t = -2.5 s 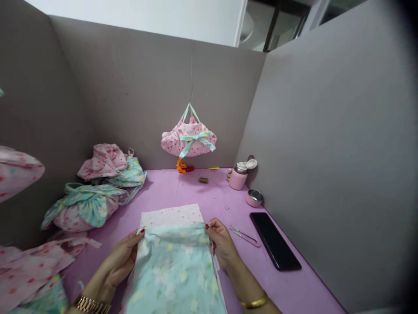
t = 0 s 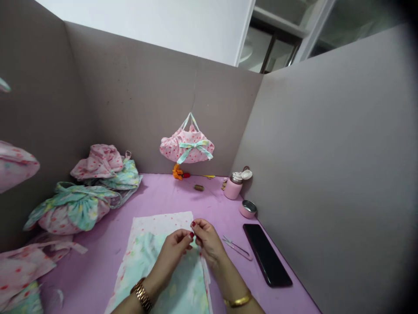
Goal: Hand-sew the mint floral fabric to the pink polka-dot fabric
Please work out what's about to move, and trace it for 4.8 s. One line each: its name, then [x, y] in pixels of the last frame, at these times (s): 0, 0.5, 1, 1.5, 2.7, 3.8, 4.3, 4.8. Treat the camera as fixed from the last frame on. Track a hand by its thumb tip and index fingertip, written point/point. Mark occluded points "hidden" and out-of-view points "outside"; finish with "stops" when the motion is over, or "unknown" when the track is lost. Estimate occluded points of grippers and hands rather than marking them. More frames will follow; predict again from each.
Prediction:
green thread spool: [199, 188] [199, 188] [199, 188] [199, 188] [194, 191] [192, 222] [181, 220] [182, 193]
sewing needle: [193, 230] hidden hidden hidden [185, 224] stops
left hand: [194, 234]/[196, 236] [143, 215]/[142, 208] [181, 235]/[181, 220] [179, 234]/[179, 219] [179, 233]/[180, 220] [184, 228]/[185, 239] [160, 208]/[161, 214] [148, 203]/[153, 209]
right hand: [192, 223]/[194, 227] [205, 219]/[207, 224] [190, 223]/[189, 225] [187, 223]/[184, 223] [193, 186]/[190, 186] [195, 222]/[195, 215] [180, 215]/[178, 218] [194, 188]/[182, 188]

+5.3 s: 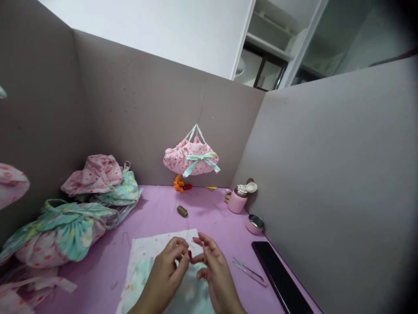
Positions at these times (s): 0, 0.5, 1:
left hand: [191, 250]/[193, 261] [187, 281]/[181, 304] [183, 219]/[182, 205]
right hand: [202, 243]/[199, 236] [190, 292]/[189, 306] [219, 264]/[212, 272]

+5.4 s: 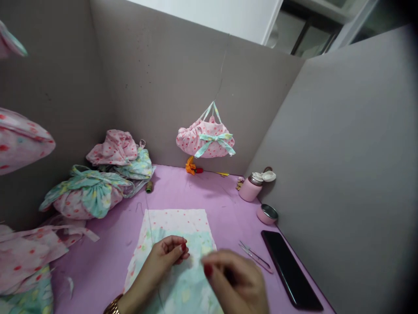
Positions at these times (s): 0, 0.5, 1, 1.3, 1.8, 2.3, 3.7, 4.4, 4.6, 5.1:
sewing needle: [187, 246] [188, 246] [189, 245] [188, 243] [189, 245] [189, 246] [189, 246] [190, 252] [188, 253] [193, 259]
left hand: [189, 245]/[187, 244] [191, 248]/[190, 250] [192, 250]/[192, 254] [192, 250]/[191, 253] [191, 251]/[192, 252] [191, 251]/[193, 251] [191, 252]/[193, 254] [191, 260]/[191, 264] [191, 261]/[190, 264] [193, 264]/[191, 267]

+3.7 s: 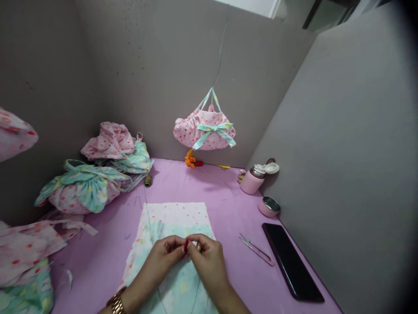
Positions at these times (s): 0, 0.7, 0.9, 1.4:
sewing needle: [187, 240] [188, 246] [187, 248] [191, 253]
left hand: [189, 247]/[192, 248] [189, 255]/[189, 258] [189, 256]/[188, 259] [191, 259]/[189, 261]
right hand: [190, 243]/[184, 242] [194, 247]/[187, 250] [193, 249]/[184, 252] [194, 235]/[195, 237]

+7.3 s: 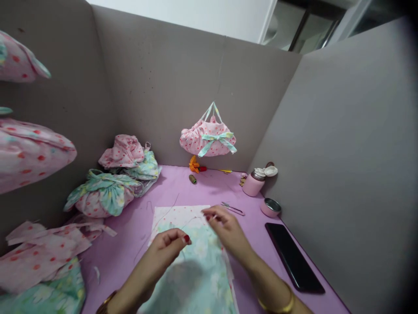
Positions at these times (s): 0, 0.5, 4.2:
sewing needle: [191, 242] [204, 255] [192, 246]
left hand: [186, 237]/[183, 246] [204, 244]/[199, 271] unknown
right hand: [210, 216]/[205, 211] [208, 256]/[201, 261] [194, 236]/[195, 243]

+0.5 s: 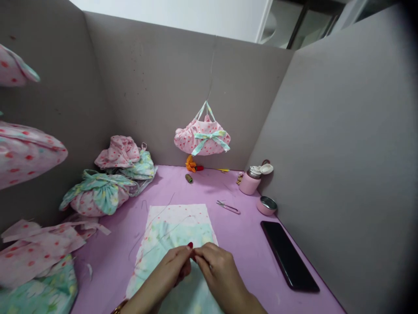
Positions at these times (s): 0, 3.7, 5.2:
sewing needle: [193, 252] [181, 242] [179, 238]
right hand: [198, 252]/[191, 257] [183, 232]/[186, 240] [182, 230]/[186, 239]

